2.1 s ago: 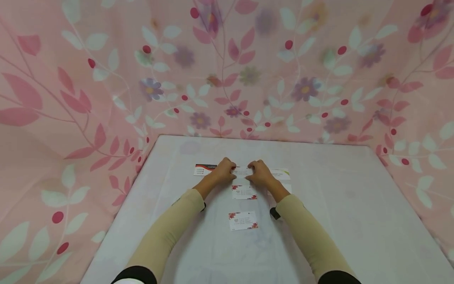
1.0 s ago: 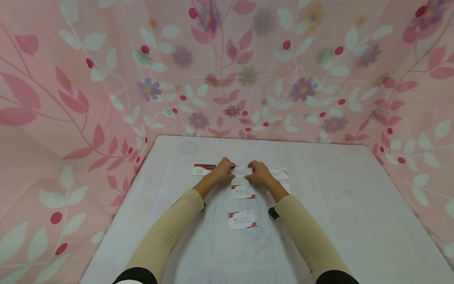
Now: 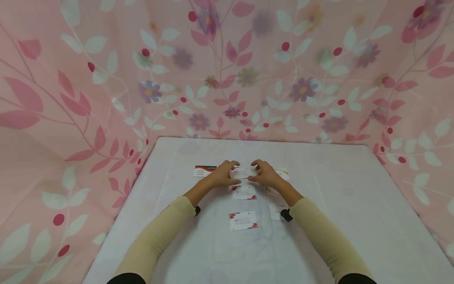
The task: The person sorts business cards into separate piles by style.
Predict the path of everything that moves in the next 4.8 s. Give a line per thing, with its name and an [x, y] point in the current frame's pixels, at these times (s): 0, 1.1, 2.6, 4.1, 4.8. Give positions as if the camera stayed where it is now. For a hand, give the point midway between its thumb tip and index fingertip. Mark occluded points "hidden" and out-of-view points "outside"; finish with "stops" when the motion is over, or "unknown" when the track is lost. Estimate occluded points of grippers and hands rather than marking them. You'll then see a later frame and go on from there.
white business card with red floral corners: [244, 193] [244, 193] [243, 192] [242, 184] [242, 178]
left hand: [239, 174] [234, 189] [237, 194] [235, 186] [235, 178]
right hand: [249, 172] [251, 190] [247, 195] [245, 187] [244, 179]

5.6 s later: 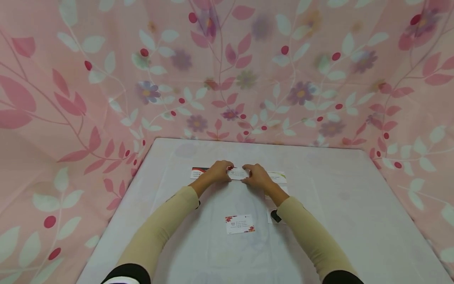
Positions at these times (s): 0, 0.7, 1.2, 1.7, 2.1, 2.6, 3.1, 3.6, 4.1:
left hand: [231, 175] [231, 176] [231, 176] [231, 176] [231, 176] [231, 175] [235, 175] [235, 192] [235, 219]
right hand: [240, 175] [240, 176] [242, 175] [242, 176] [242, 176] [244, 176] [245, 177] [246, 190] [245, 208]

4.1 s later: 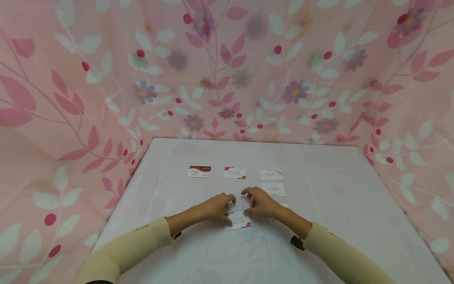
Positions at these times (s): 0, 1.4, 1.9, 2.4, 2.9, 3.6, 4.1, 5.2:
white business card with red floral corners: [238, 220] [238, 211] [237, 188] [237, 175] stops
left hand: [232, 215] [230, 212] [232, 190] [231, 177] stops
right hand: [242, 205] [245, 206] [244, 186] [241, 176] stops

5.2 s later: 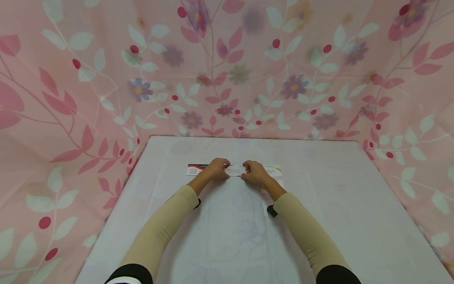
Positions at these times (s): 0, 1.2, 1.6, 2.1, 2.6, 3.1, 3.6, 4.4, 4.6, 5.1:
left hand: [229, 172] [229, 168] [241, 166] [260, 166] [266, 170] [264, 171] stops
right hand: [240, 171] [251, 167] [274, 168] [281, 170] [274, 171] stops

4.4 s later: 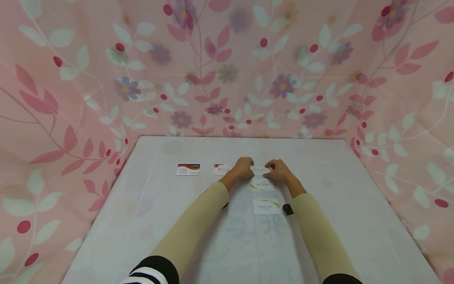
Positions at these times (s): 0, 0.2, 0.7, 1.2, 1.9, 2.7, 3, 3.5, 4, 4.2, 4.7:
left hand: [252, 170] [252, 170] [252, 170] [253, 169] [256, 166] [252, 181] [252, 185] stops
right hand: [264, 170] [263, 169] [263, 170] [264, 169] [267, 167] [265, 184] stops

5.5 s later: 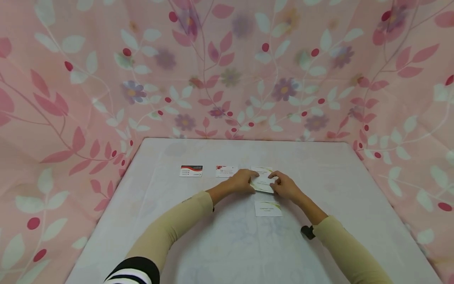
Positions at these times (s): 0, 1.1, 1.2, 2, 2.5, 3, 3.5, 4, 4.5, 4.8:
white business card with yellow-green curves: [263, 184] [265, 171] stops
left hand: [256, 185] [257, 172] stops
right hand: [268, 182] [267, 173] stops

